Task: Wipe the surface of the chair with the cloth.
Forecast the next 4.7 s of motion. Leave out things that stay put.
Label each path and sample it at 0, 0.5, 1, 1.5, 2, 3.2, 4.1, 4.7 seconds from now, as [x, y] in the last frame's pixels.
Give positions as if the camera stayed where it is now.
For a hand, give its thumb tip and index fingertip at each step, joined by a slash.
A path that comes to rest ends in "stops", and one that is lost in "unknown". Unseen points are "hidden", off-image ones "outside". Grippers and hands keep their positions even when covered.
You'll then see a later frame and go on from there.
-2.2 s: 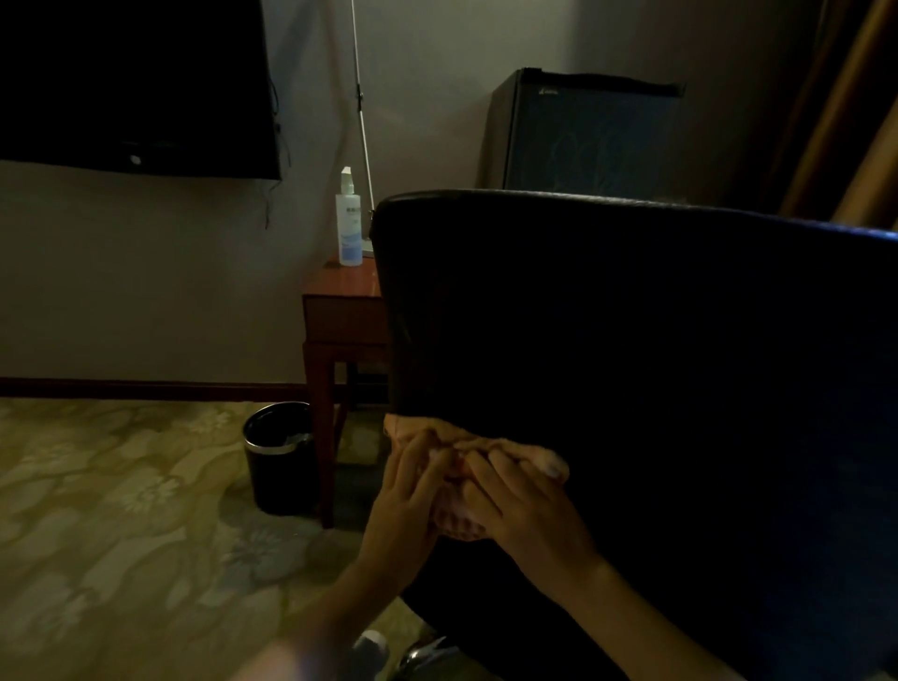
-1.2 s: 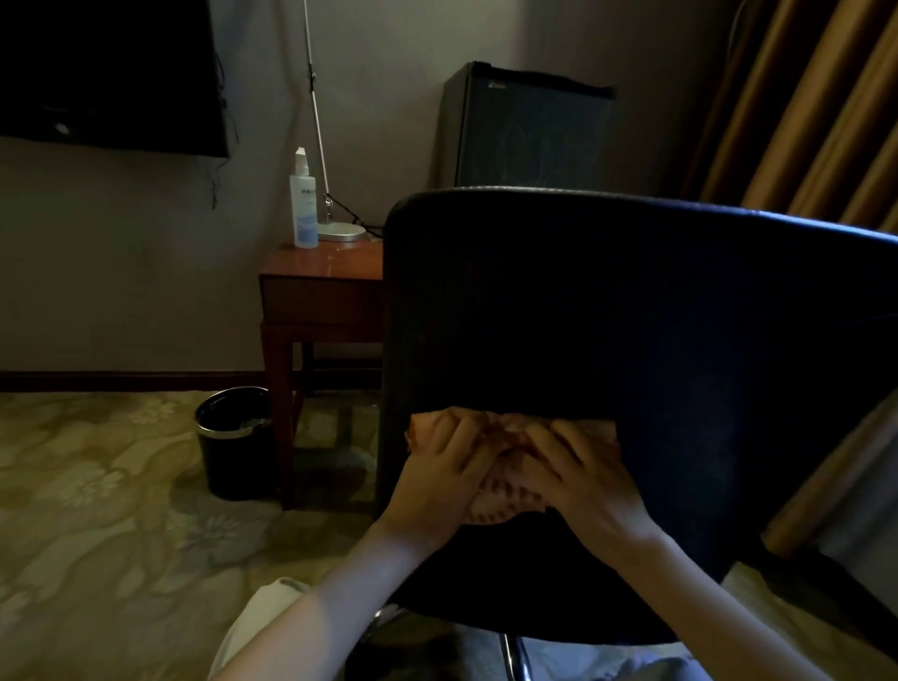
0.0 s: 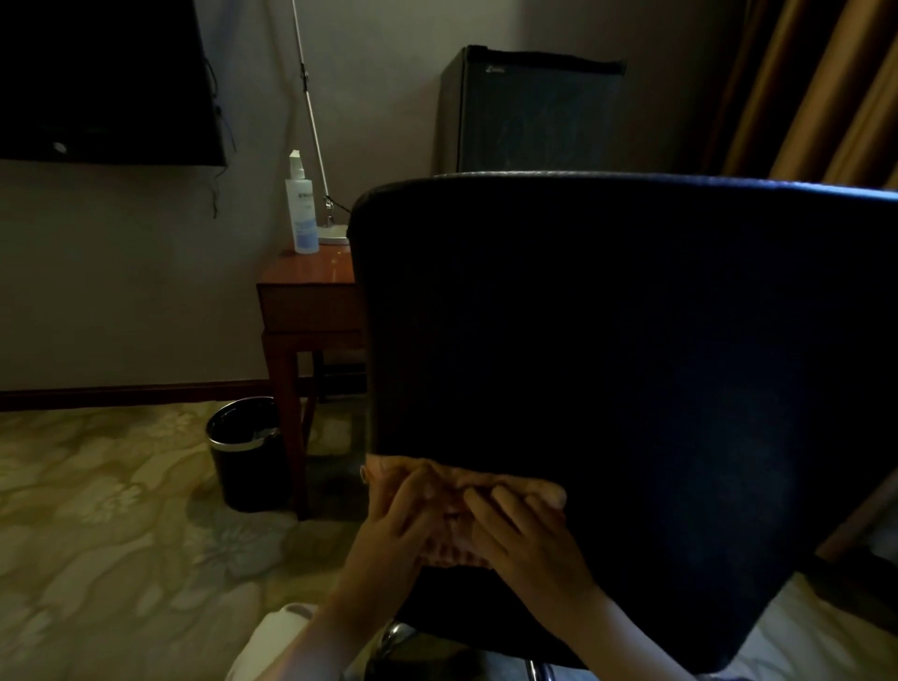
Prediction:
pink cloth: [457, 506] [450, 312] [453, 454] [458, 530] [700, 345] [671, 495] [777, 450] [835, 436]
left hand: [444, 526]/[448, 481] [437, 294]/[420, 246] [435, 470]/[436, 431] [438, 554]/[449, 501] [667, 331]/[688, 301] [648, 522]/[670, 478] [767, 464]/[785, 436] [841, 447]/[854, 398]
right hand: [479, 536]/[469, 515] [480, 318]/[467, 275] [476, 473]/[459, 460] [484, 534]/[472, 530] [757, 326]/[743, 296] [714, 505]/[695, 484] [811, 458]/[819, 438] [863, 440]/[888, 404]

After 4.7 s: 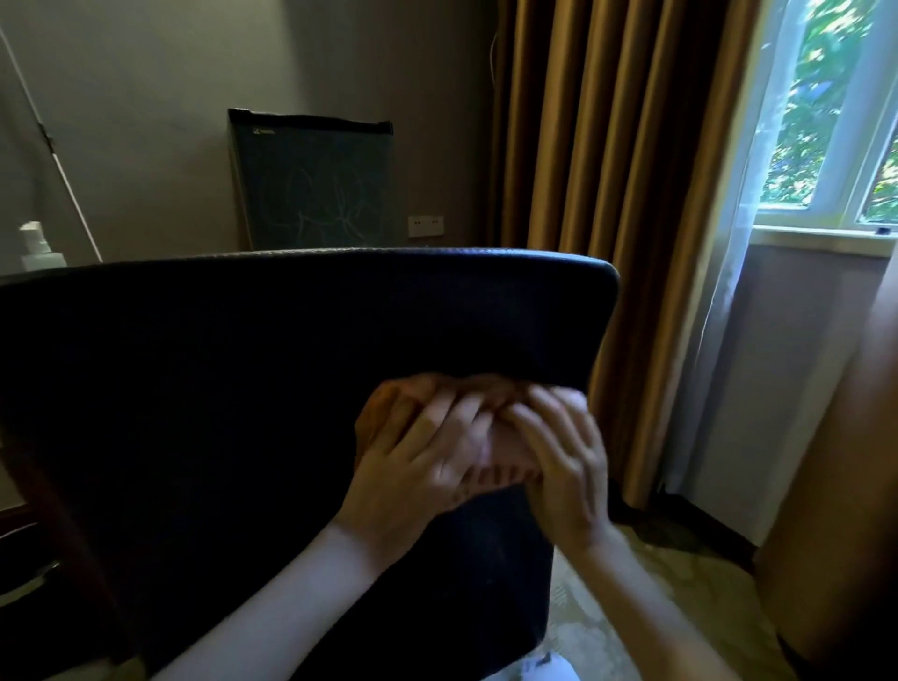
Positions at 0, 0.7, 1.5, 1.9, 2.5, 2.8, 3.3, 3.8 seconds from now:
pink cloth: [488, 433] [474, 492] [389, 492] [224, 445] [227, 578] [239, 615] [192, 535] [208, 585]
left hand: [484, 442]/[486, 400] [470, 508]/[491, 485] [362, 521]/[377, 472] [175, 458]/[198, 410] [195, 609]/[219, 556] [196, 648]/[232, 591] [179, 572]/[176, 503] [174, 606]/[190, 569]
right hand: [521, 427]/[517, 398] [511, 499]/[510, 472] [433, 466]/[409, 456] [274, 414]/[248, 398] [265, 561]/[244, 556] [278, 606]/[261, 598] [228, 504]/[204, 488] [246, 579]/[220, 558]

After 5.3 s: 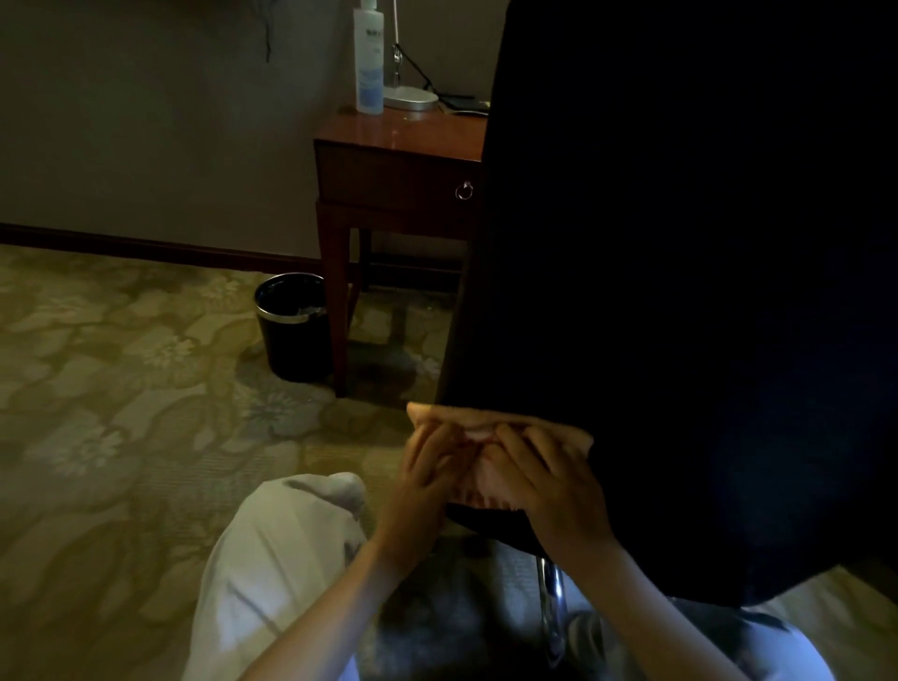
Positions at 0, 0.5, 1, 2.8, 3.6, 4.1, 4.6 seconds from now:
pink cloth: [484, 452] [470, 456] [458, 460] [489, 405] [488, 486] [487, 523] [677, 437]

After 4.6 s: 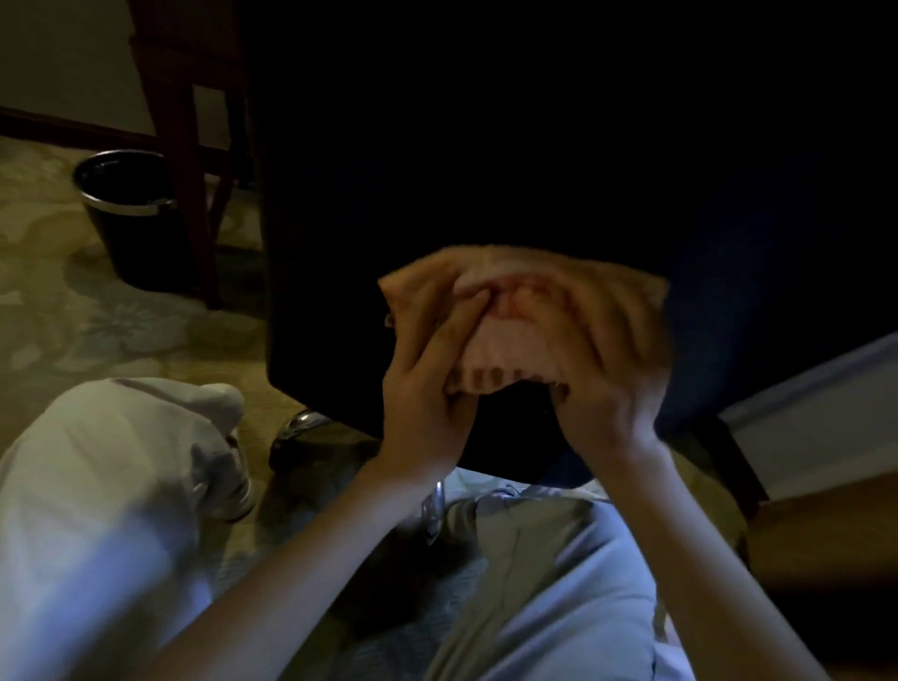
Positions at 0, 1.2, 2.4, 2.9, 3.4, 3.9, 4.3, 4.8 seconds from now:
pink cloth: [512, 316] [434, 461] [817, 371] [610, 441] [535, 472] [515, 479] [720, 425] [703, 411]
left hand: [484, 345]/[476, 299] [400, 496]/[431, 463] [799, 364]/[832, 317] [589, 443]/[608, 430] [502, 498]/[533, 479] [489, 506]/[509, 487] [701, 433]/[728, 412] [706, 414]/[716, 409]
right hand: [551, 309]/[541, 284] [459, 481]/[465, 453] [828, 352]/[863, 338] [643, 449]/[643, 432] [560, 478]/[550, 463] [539, 488]/[533, 472] [744, 433]/[746, 419] [724, 421]/[731, 405]

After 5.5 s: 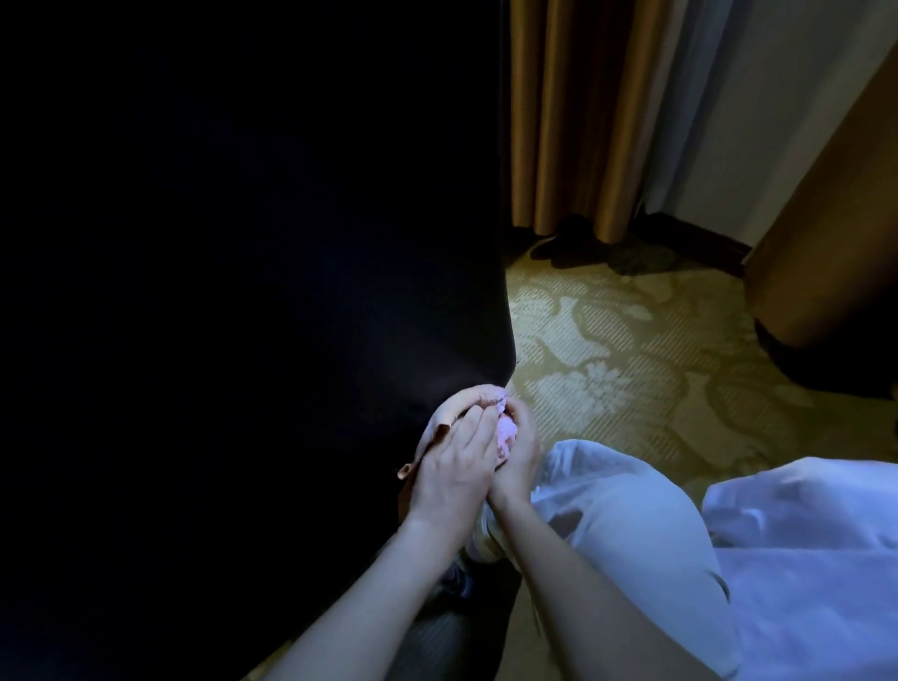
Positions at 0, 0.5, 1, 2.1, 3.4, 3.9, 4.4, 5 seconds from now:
pink cloth: [477, 424] [410, 482] [183, 566] outside hidden hidden outside hidden
black leather swivel chair: [239, 316] [239, 316] [239, 316] [239, 316] [239, 316] [239, 316] [239, 316] [142, 251]
left hand: [477, 459]/[489, 433] [407, 527]/[425, 479] [101, 604]/[110, 532] outside unknown
right hand: [497, 414]/[489, 403] [440, 464]/[425, 468] [212, 516]/[170, 453] outside unknown

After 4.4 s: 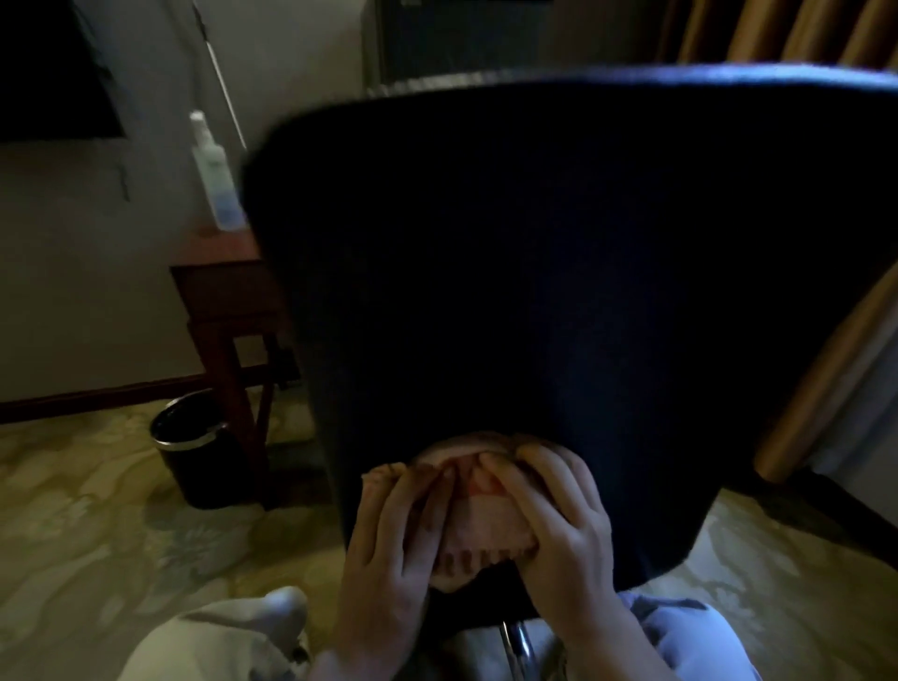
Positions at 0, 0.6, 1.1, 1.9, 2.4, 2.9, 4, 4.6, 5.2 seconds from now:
pink cloth: [474, 508] [267, 164] [523, 114] [845, 106] outside [725, 198] [806, 335] [568, 445] [401, 474]
black leather swivel chair: [526, 330] [608, 344] [645, 344] [609, 360] [779, 403] [692, 414] [624, 357] [600, 362] [600, 362]
left hand: [440, 527]/[443, 466] [261, 130]/[183, 1] [572, 64]/outside outside outside [578, 311]/[703, 63] [754, 384]/[784, 336] [543, 450]/[569, 427] [365, 537]/[396, 481]
right hand: [517, 473]/[499, 453] [302, 80]/outside [588, 76]/outside outside outside [774, 178]/[797, 26] [802, 349]/[819, 315] [594, 478]/[582, 432] [408, 522]/[404, 473]

